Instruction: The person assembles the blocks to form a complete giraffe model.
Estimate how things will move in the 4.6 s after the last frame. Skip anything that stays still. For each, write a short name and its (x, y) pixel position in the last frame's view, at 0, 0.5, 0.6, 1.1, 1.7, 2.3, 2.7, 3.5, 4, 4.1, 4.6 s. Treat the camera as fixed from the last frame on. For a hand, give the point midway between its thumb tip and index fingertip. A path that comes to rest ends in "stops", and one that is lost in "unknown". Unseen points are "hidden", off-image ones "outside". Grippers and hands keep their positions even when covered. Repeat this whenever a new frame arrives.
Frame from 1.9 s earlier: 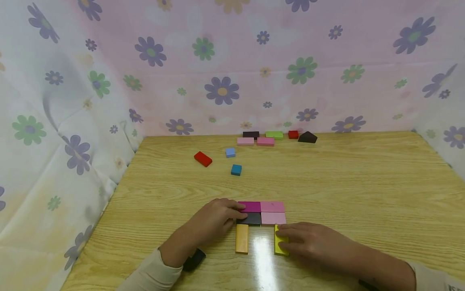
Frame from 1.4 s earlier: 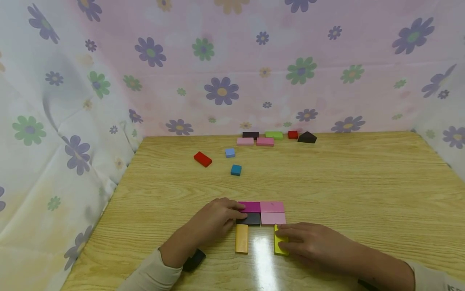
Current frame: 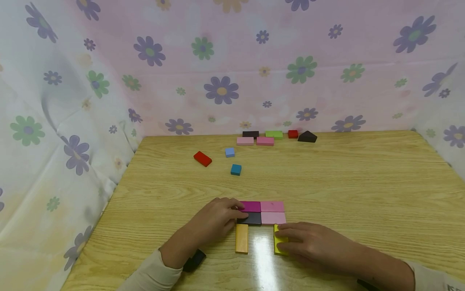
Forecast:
teal square block: (236, 170) (236, 170) (236, 170) (236, 170) (236, 170) (235, 171) (243, 172) (266, 180) (270, 209) (268, 215) (259, 244)
right hand: (287, 253) (288, 254) (288, 254) (279, 224) (248, 176) (241, 171) (249, 173) (271, 182) (275, 213) (273, 219) (263, 248)

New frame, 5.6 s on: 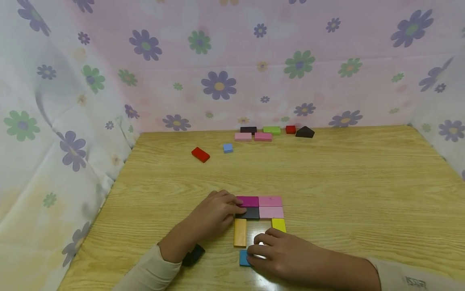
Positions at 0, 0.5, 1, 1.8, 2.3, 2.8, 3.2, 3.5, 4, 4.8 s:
light blue square block: (227, 148) (227, 148) (227, 148) (227, 148) (227, 148) (227, 148) (226, 148) (226, 149) (236, 152) (253, 162)
right hand: (258, 262) (252, 258) (253, 259) (267, 185) (251, 159) (239, 154) (233, 152) (231, 154) (238, 157) (255, 164)

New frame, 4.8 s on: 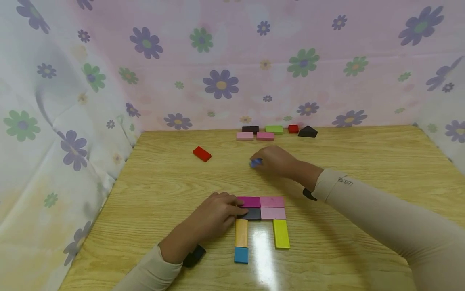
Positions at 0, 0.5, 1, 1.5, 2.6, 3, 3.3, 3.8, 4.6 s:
light blue square block: (255, 162) (264, 174) (277, 207) (284, 251) (283, 256) stops
right hand: (257, 164) (266, 177) (281, 214) (290, 258) (291, 262) (287, 256) (284, 211) (281, 153) (266, 141)

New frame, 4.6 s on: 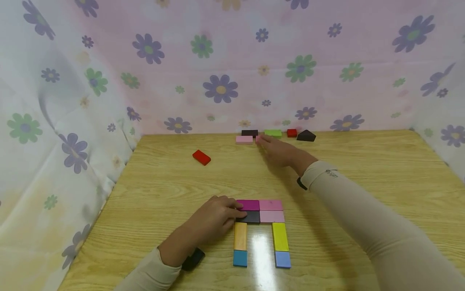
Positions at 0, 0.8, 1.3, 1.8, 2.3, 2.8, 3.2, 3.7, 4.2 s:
bright pink rectangular block: (261, 140) (267, 150) (277, 165) (292, 177) (292, 192) (289, 201) stops
right hand: (265, 145) (268, 152) (281, 169) (293, 180) (292, 196) (292, 198) (292, 197) (288, 166) (282, 148)

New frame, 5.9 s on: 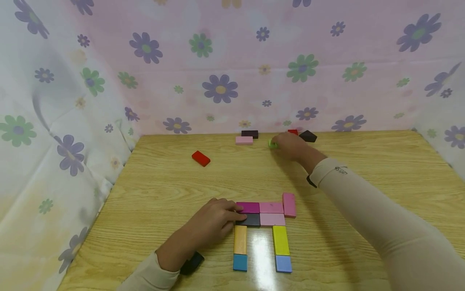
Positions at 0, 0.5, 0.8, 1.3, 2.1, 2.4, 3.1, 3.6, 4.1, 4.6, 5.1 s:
lime green rectangular block: (273, 144) (277, 153) (281, 160) (287, 173) (290, 181) stops
right hand: (278, 148) (279, 154) (283, 159) (287, 170) (291, 178) (291, 179) (290, 178) (285, 160) (268, 149) (258, 146) (253, 145)

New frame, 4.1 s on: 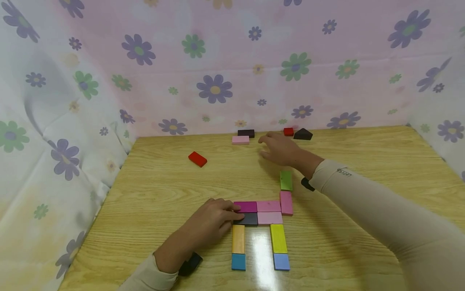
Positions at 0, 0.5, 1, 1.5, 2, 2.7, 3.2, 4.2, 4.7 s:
pale pink rectangular block: (240, 140) (240, 140) (240, 140) (239, 141) (243, 147) (258, 149) (277, 155) (284, 161) (284, 164)
right hand: (264, 148) (254, 146) (249, 145) (247, 145) (252, 150) (259, 146) (280, 155) (287, 161) (272, 141)

